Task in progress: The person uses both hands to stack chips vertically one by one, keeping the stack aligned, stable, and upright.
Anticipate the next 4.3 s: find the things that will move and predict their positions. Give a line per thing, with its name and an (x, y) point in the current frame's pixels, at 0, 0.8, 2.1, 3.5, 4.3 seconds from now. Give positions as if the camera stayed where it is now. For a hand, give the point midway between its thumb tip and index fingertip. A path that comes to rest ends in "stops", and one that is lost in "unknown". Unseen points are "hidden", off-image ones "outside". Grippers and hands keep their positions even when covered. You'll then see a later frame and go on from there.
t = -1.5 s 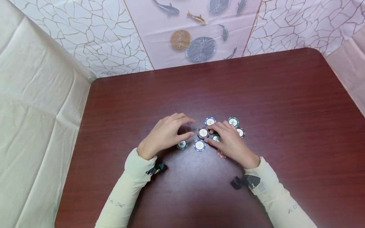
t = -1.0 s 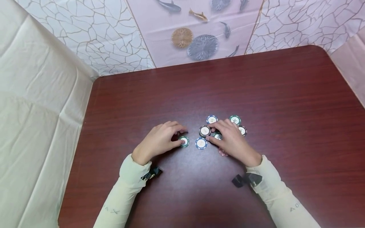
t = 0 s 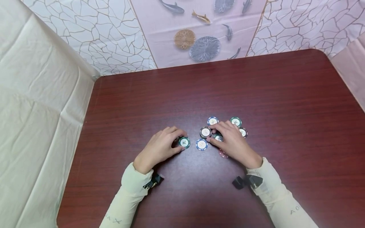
green poker chip with white center: (184, 142) (184, 143) (187, 139) (201, 132) (204, 132)
left hand: (189, 142) (189, 144) (191, 139) (206, 132) (208, 133)

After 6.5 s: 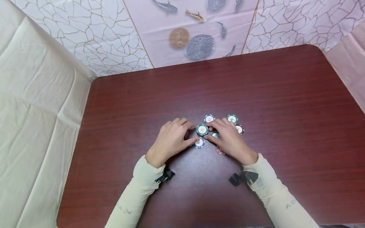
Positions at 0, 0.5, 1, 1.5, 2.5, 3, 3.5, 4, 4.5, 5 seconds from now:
blue poker chip with white center: (199, 143) (199, 143) (199, 143) (199, 143) (200, 146) (199, 147) (199, 147) (199, 145) (199, 140) (198, 131)
left hand: (200, 133) (200, 141) (202, 142) (202, 143) (204, 146) (204, 146) (203, 147) (204, 145) (203, 141) (202, 132)

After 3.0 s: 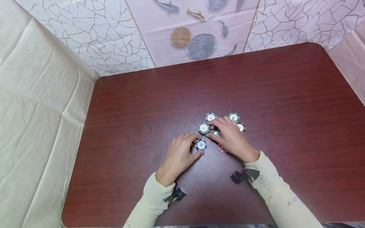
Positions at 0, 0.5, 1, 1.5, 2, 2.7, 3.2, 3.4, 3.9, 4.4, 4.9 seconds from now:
blue poker chip with white center: (201, 145) (201, 145) (200, 143) (201, 138) (200, 129) (201, 128) stops
left hand: (206, 144) (205, 145) (205, 143) (205, 139) (204, 130) (205, 129) (207, 129) (207, 129) (207, 129) (207, 128) (204, 128)

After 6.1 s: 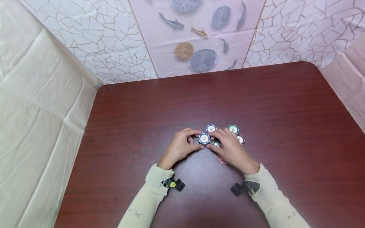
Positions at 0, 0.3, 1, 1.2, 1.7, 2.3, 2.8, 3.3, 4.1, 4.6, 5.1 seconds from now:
red poker chip: hidden hidden hidden (221, 141) (221, 141) (221, 141) (220, 140) (218, 138) (206, 138) stops
right hand: (210, 140) (211, 139) (217, 135) (219, 136) (224, 138) (224, 140) (223, 139) (220, 138) (210, 138) (207, 138) (209, 134)

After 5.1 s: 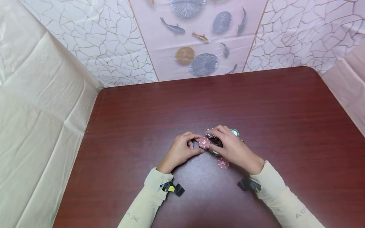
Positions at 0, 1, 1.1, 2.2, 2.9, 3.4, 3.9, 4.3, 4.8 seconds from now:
green poker chip with white center: (234, 132) (234, 132) (234, 132) (233, 134) (231, 134) (226, 134) (216, 137) (209, 140) (206, 142)
right hand: (209, 138) (234, 132) (235, 133) (235, 134) (234, 134) (229, 135) (219, 137) (212, 141) (209, 143)

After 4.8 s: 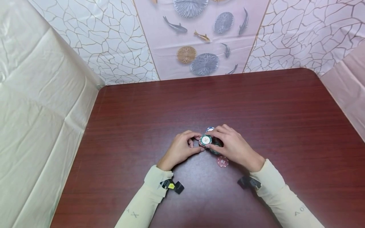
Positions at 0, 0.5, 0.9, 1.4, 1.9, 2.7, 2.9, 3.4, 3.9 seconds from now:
right hand: (209, 141) (208, 142) (208, 141) (214, 134) (215, 131) (214, 133) stops

